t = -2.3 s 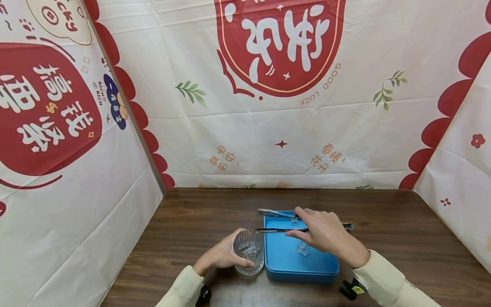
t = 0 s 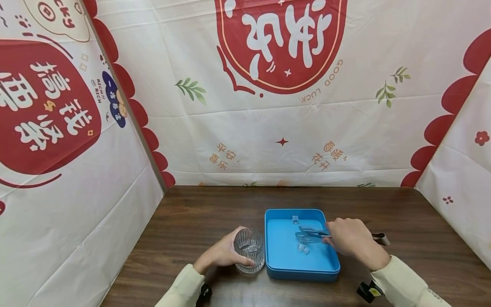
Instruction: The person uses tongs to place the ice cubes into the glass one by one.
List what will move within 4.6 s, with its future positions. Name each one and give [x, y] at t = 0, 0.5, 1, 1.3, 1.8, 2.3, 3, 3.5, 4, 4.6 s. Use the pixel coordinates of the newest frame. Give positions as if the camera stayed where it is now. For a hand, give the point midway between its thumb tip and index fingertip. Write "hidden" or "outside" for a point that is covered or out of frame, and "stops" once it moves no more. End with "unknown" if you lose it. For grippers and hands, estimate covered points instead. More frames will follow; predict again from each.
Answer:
metal tongs: [324, 235] [322, 232] [321, 229] [319, 226] [316, 224] [315, 223] [313, 221] [311, 221] [304, 222] [287, 225]
clear ice cube: [304, 241] [301, 233] [298, 228] [296, 223] [293, 219] [291, 216] [288, 214] [285, 214] [278, 216] [258, 221]
right hand: [333, 238] [331, 236] [328, 231] [327, 230] [325, 230] [323, 228] [322, 228] [322, 228] [315, 230] [297, 232]

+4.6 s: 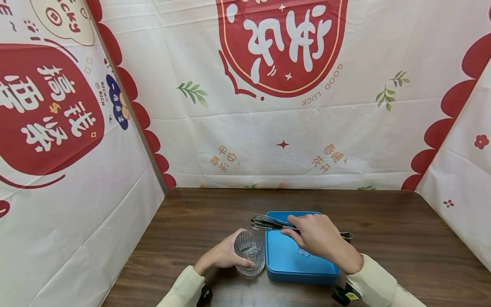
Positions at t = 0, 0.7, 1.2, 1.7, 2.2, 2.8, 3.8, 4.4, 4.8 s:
metal tongs: [287, 227] [279, 229] [278, 230] [280, 232] [292, 228] [317, 232] [324, 246] [320, 243] [319, 240]
clear ice cube: [301, 251] [301, 251] [301, 251] [301, 251] [301, 251] [301, 251] [301, 251] [301, 245] [298, 241]
right hand: [297, 234] [291, 236] [289, 237] [287, 236] [298, 232] [324, 233] [329, 248] stops

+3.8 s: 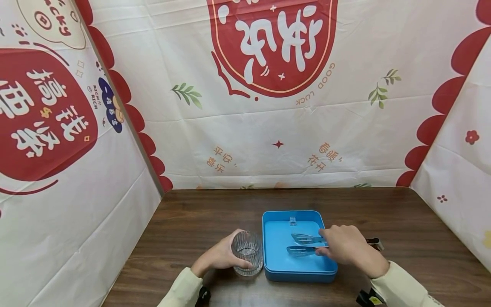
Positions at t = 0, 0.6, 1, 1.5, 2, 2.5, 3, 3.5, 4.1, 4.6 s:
metal tongs: [320, 244] [316, 242] [315, 239] [311, 233] [310, 228] [309, 228] [308, 229] [308, 224] [299, 220] [289, 220]
clear ice cube: [298, 247] [297, 244] [294, 240] [288, 231] [286, 224] [284, 224] [283, 225] [282, 219] [271, 214] [262, 214]
right hand: [325, 246] [324, 247] [323, 245] [319, 237] [320, 235] [319, 236] [319, 237] [319, 232] [309, 226] [300, 227]

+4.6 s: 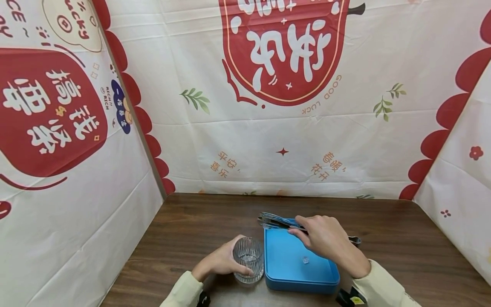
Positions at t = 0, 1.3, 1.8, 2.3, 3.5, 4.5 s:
metal tongs: [293, 227] [277, 238] [276, 239] [278, 238] [321, 245] [328, 257]
clear ice cube: [266, 220] [249, 234] [249, 237] hidden hidden hidden
right hand: [304, 234] [287, 245] [286, 247] [288, 246] [327, 247] [334, 258]

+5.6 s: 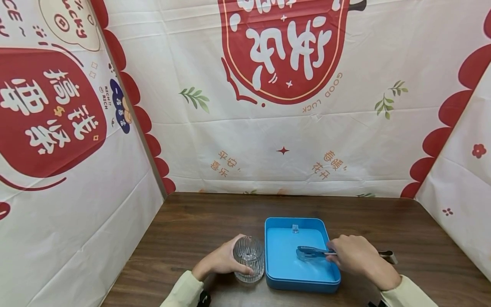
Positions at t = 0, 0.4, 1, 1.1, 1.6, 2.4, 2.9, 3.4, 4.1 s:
metal tongs: [328, 253] [324, 249] [320, 245] [320, 244] [318, 240] [316, 235] [313, 232] [305, 230] [286, 229]
clear ice cube: [305, 254] [301, 248] [296, 241] [295, 240] [293, 235] [291, 228] [287, 224] [279, 224] [259, 224]
right hand: [336, 260] [331, 252] [327, 248] [327, 247] [324, 244] [326, 242] [324, 241] [317, 239] [297, 238]

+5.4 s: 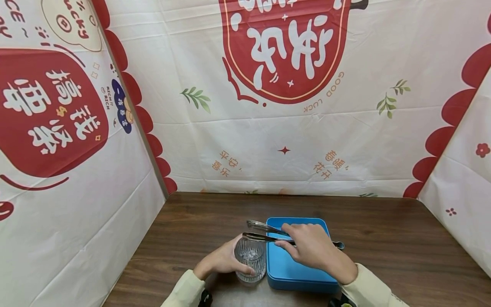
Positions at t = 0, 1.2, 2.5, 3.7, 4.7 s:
metal tongs: [280, 236] [298, 234] [318, 234] [314, 236] [310, 238]
right hand: [288, 242] [303, 235] [325, 236] [321, 237] [318, 242]

